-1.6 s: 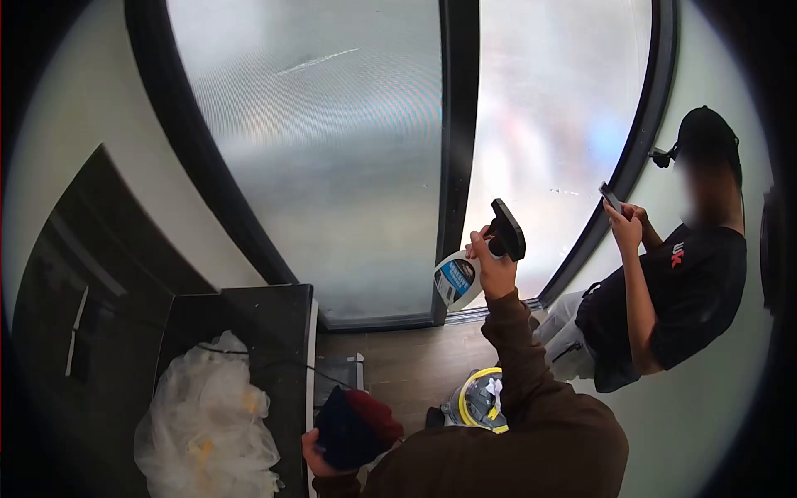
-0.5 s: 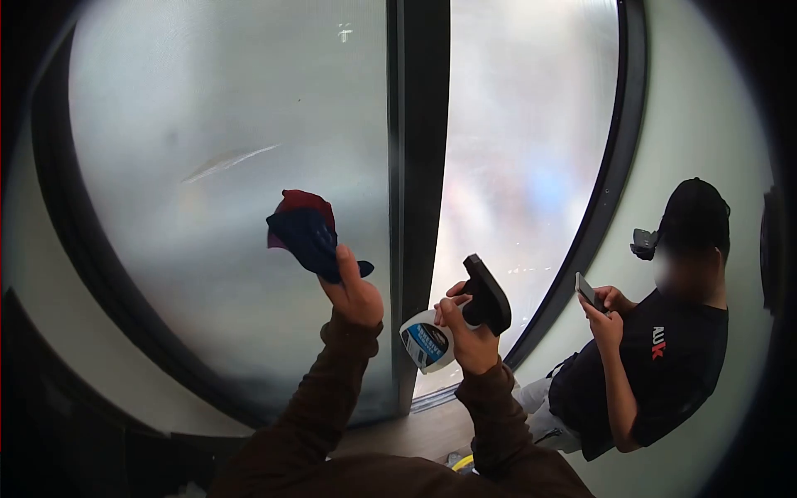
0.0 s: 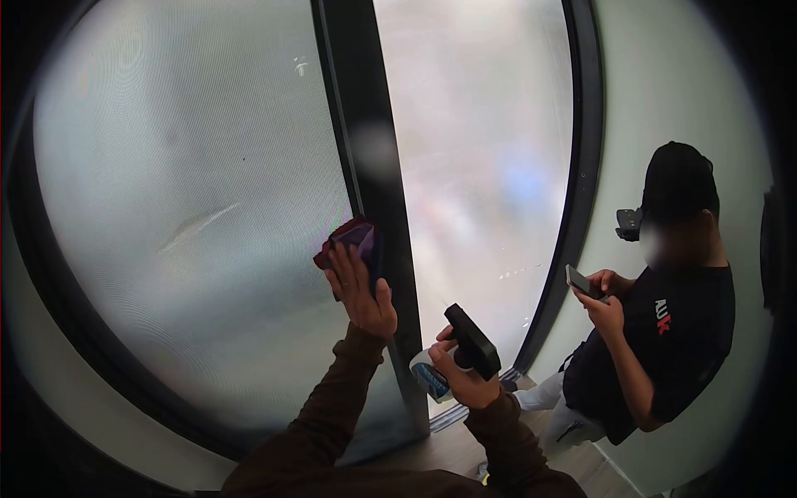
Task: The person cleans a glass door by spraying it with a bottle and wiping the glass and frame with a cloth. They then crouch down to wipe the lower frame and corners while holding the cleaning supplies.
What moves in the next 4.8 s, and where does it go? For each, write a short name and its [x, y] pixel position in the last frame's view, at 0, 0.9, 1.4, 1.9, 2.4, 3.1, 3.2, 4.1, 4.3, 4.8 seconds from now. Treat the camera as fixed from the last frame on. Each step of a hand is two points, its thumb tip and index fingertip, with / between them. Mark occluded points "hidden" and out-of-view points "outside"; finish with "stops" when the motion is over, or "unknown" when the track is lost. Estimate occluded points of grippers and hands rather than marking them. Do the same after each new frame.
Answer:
purple, navy and red cloth: [352, 248] [384, 200] [322, 15] [292, 102] [108, 130] [78, 257] [139, 279] hidden [33, 196] [32, 198]
white spray bottle with black trigger: [451, 360] [476, 350] [500, 141] [466, 156] [424, 255] [249, 214] [202, 226] [247, 188] [235, 194] [162, 259]
left hand: [385, 282]/[355, 249] [370, 241]/[402, 209] [353, 65]/[368, 19] [309, 145]/[328, 113] [142, 134]/[111, 121] [100, 242]/[73, 254] [178, 287]/[136, 271] unknown
right hand: [431, 351]/[440, 343] [455, 329]/[464, 318] [452, 69]/[455, 78] [391, 102]/[404, 94] [368, 224]/[377, 183] [175, 165]/[204, 152] [141, 206]/[167, 186] [170, 187]/[195, 179] [158, 179]/[186, 174] [100, 242]/[129, 245]

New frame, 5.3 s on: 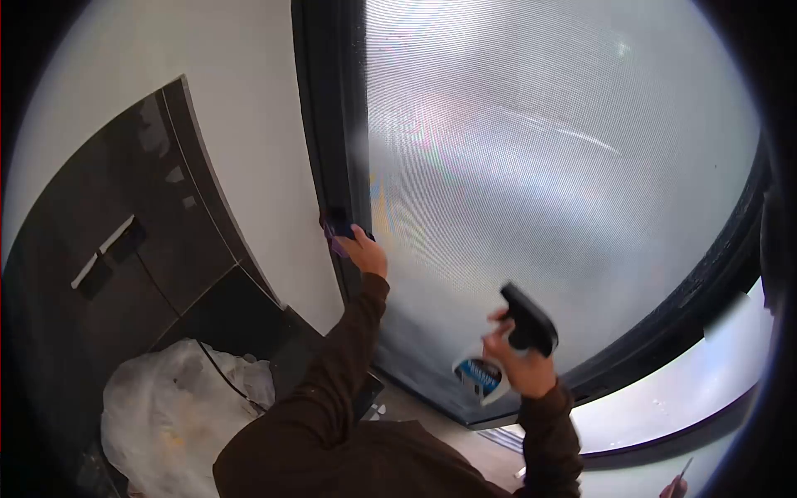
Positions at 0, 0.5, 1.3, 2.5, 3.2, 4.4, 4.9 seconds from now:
purple, navy and red cloth: [341, 235] [345, 137] [321, 199] [375, 144] [558, 225] [591, 319] [542, 348]
white spray bottle with black trigger: [502, 352] [515, 435] [502, 443] [503, 442] [504, 445] [515, 453] [513, 458]
left hand: [354, 222]/[338, 223] [376, 151]/[361, 135] [347, 204]/[326, 202] [415, 162]/[383, 134] [569, 266]/[583, 234] [578, 316]/[598, 319] [527, 347]/[545, 352]
right hand: [484, 345]/[495, 309] [520, 417]/[527, 409] [504, 428]/[513, 420] [501, 431]/[510, 420] [502, 434]/[512, 428] [512, 436]/[519, 437] [509, 443]/[516, 444]

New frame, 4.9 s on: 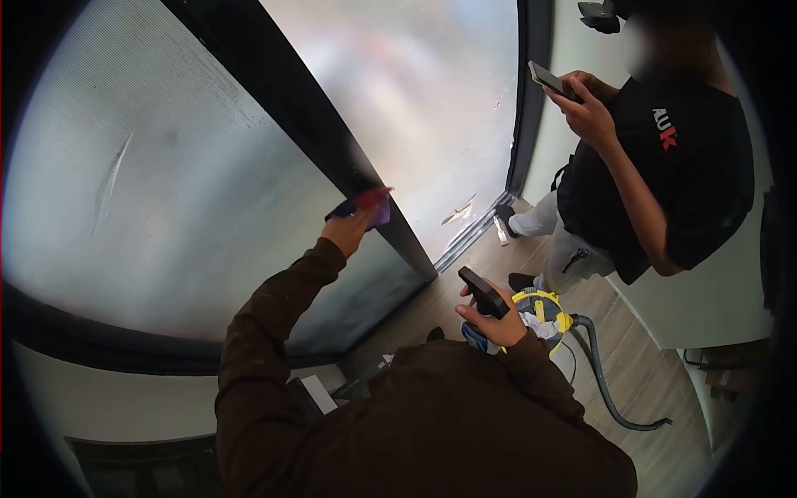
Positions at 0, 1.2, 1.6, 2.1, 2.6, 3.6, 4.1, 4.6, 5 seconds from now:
purple, navy and red cloth: [365, 208] [365, 200] [355, 199] [297, 157] [287, 150] hidden hidden hidden hidden
white spray bottle with black trigger: [482, 309] [481, 308] [479, 310] [467, 321] [478, 323] [485, 265] stops
left hand: [356, 226]/[371, 206] [369, 217]/[375, 201] [338, 211]/[359, 193] [333, 169]/[308, 141] [311, 166]/[289, 137] unknown
right hand: [458, 309]/[465, 297] [459, 308]/[468, 297] [457, 312]/[466, 301] [446, 326]/[452, 314] [455, 323]/[462, 310] [464, 286]/[468, 257] unknown

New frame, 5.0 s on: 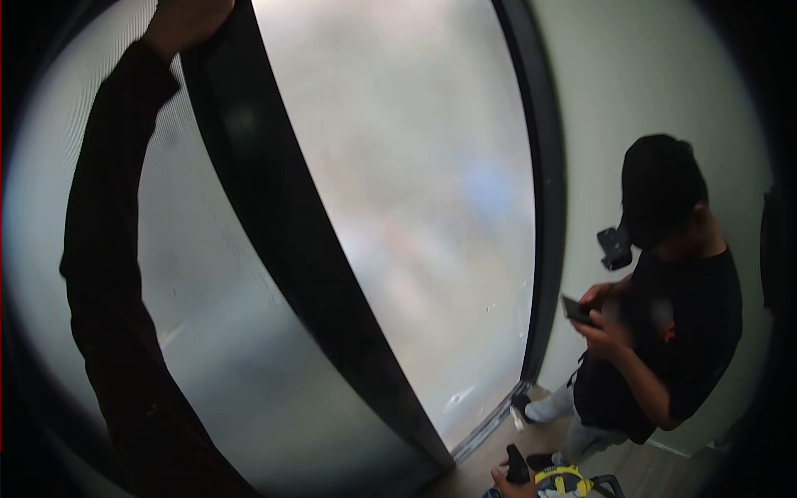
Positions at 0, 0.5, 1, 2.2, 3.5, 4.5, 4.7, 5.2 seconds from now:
purple, navy and red cloth: hidden [394, 405] [421, 412] [428, 429] [417, 447] [397, 438] [290, 409] [395, 429]
white spray bottle with black trigger: [513, 473] [524, 480] [503, 497] [524, 495] [514, 492] [501, 492] [494, 494] [480, 497]
left hand: outside [373, 414]/[402, 398] [407, 423]/[426, 408] [419, 440]/[427, 425] [408, 453]/[419, 439] [383, 448]/[395, 430] [298, 436]/[289, 410] [393, 446]/[387, 425]
right hand: [495, 469]/[507, 452] [508, 479]/[516, 471] outside/[493, 493] outside/[514, 495] outside/[502, 493] [483, 496]/[489, 488] [476, 497]/[482, 490] outside/[466, 491]

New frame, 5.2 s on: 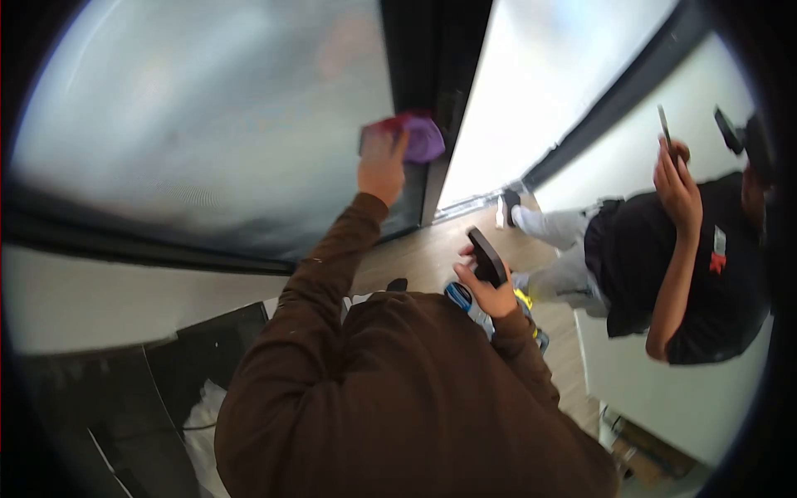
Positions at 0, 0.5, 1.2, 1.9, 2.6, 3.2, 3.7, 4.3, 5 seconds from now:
purple, navy and red cloth: [406, 137] [154, 231] [411, 152] [170, 228] [162, 240] [176, 237] [73, 243] [78, 250] [29, 247]
white spray bottle with black trigger: [477, 273] [480, 284] [461, 275] [476, 294] [417, 259] [223, 239] [177, 251] [146, 264] [98, 260]
left hand: [395, 159]/[398, 127] [159, 205]/[155, 218] [384, 143]/[398, 143] [168, 212]/[170, 221] [172, 225]/[180, 227] [178, 230]/[188, 222] [83, 243]/[95, 235] [80, 250]/[90, 237] [29, 229]/[26, 239]
right hand: [457, 267]/[464, 255] [463, 274]/[470, 260] [450, 265]/[453, 249] [464, 279]/[468, 265] [401, 253]/[403, 235] [199, 244]/[201, 229] [155, 257]/[158, 240] [126, 270]/[130, 253] [74, 264]/[81, 243]

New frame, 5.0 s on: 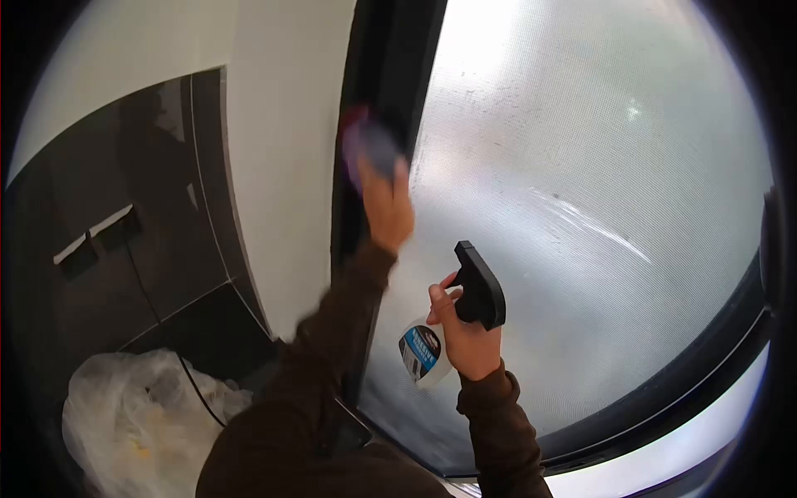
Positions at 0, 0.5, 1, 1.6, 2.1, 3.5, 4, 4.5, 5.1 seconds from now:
purple, navy and red cloth: [371, 149] [354, 62] outside outside outside hidden hidden hidden hidden
white spray bottle with black trigger: [448, 321] [440, 335] [447, 376] [493, 390] [510, 416] hidden hidden hidden hidden
left hand: [400, 155]/[372, 137] [388, 90]/[366, 70] outside outside outside unknown
right hand: [432, 284]/[443, 281] [431, 313]/[440, 305] [433, 370]/[441, 355] [466, 398]/[483, 378] [486, 423]/[501, 412] unknown

